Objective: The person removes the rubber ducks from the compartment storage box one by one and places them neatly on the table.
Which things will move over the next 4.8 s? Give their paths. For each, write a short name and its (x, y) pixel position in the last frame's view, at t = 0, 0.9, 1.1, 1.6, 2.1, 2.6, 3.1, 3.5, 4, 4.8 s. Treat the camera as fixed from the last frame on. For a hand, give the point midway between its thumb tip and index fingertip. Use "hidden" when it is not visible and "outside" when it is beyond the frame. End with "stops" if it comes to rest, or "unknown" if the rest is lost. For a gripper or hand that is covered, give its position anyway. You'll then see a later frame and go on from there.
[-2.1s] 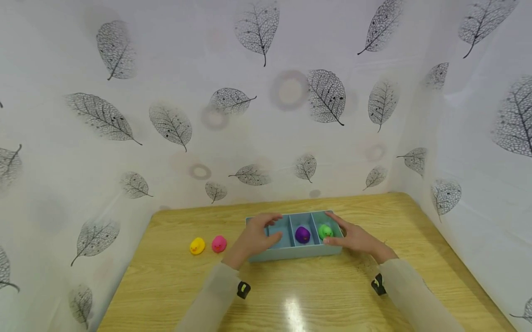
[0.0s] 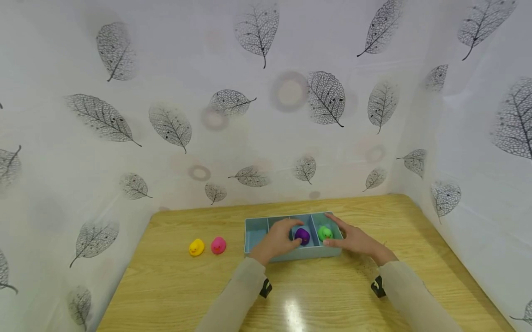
purple rubber duck: (303, 236) (303, 236) (302, 236) (303, 236) (303, 236) (303, 236) (304, 236) (303, 230) (299, 220) (284, 213)
left hand: (302, 233) (306, 236) (306, 236) (306, 238) (307, 238) (307, 238) (307, 238) (307, 232) (303, 223) (287, 215)

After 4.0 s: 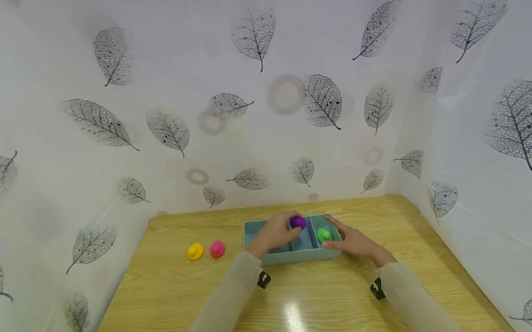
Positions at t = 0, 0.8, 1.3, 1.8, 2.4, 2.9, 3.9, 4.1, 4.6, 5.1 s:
purple rubber duck: (298, 222) (283, 215) (268, 215) (257, 218) (239, 220) (226, 221) (202, 226) (198, 229) (185, 234) (178, 239)
left hand: (302, 225) (286, 217) (270, 215) (259, 218) (239, 220) (228, 223) (203, 227) (197, 228) (184, 233) (176, 240)

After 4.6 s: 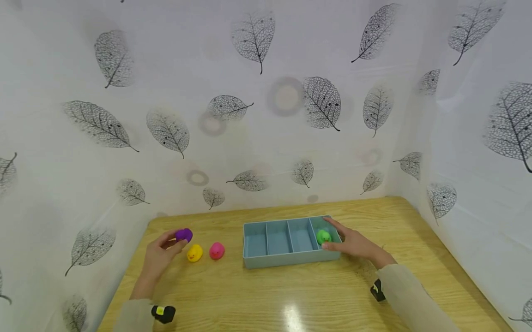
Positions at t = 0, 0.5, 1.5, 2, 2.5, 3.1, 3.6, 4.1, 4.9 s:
purple rubber duck: (185, 235) (177, 241) (173, 253) stops
left hand: (183, 235) (175, 241) (173, 254) (174, 255) (175, 255) (175, 256) (175, 255) (174, 255) (172, 234)

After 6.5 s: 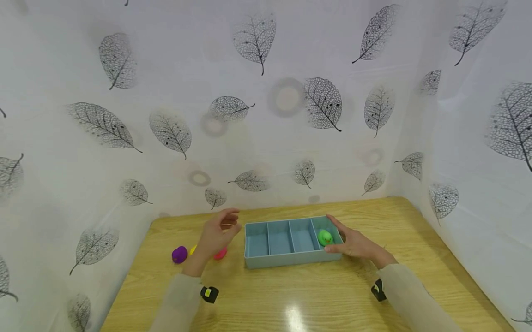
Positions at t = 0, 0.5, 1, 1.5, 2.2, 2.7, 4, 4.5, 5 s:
left hand: (240, 219) (258, 221) (273, 223) (290, 225) (305, 228) (315, 230) (326, 234) stops

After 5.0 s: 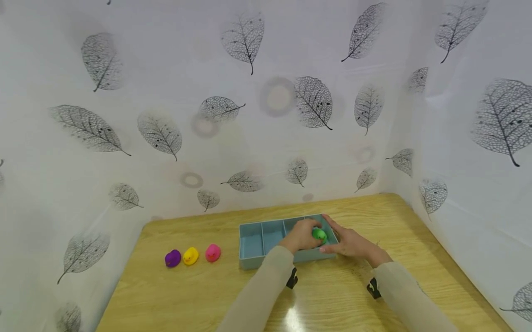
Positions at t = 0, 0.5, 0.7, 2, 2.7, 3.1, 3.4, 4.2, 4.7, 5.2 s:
green rubber duck: (319, 235) (321, 235) (321, 235) (318, 230) (304, 219) (292, 218) (284, 218) (259, 216) (241, 219) (222, 220)
left hand: (322, 235) (322, 237) (322, 236) (324, 231) (309, 221) (296, 218) (287, 219) (262, 219) (243, 220) (222, 221)

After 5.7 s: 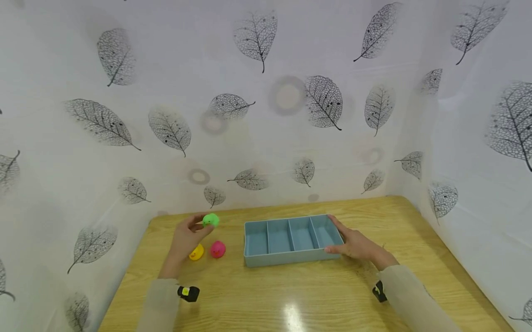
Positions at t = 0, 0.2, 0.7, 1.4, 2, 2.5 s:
green rubber duck: (211, 220) (205, 221) (185, 226) (166, 237) (161, 250) (163, 252)
left hand: (211, 222) (204, 222) (183, 228) (164, 239) (159, 252) (160, 254)

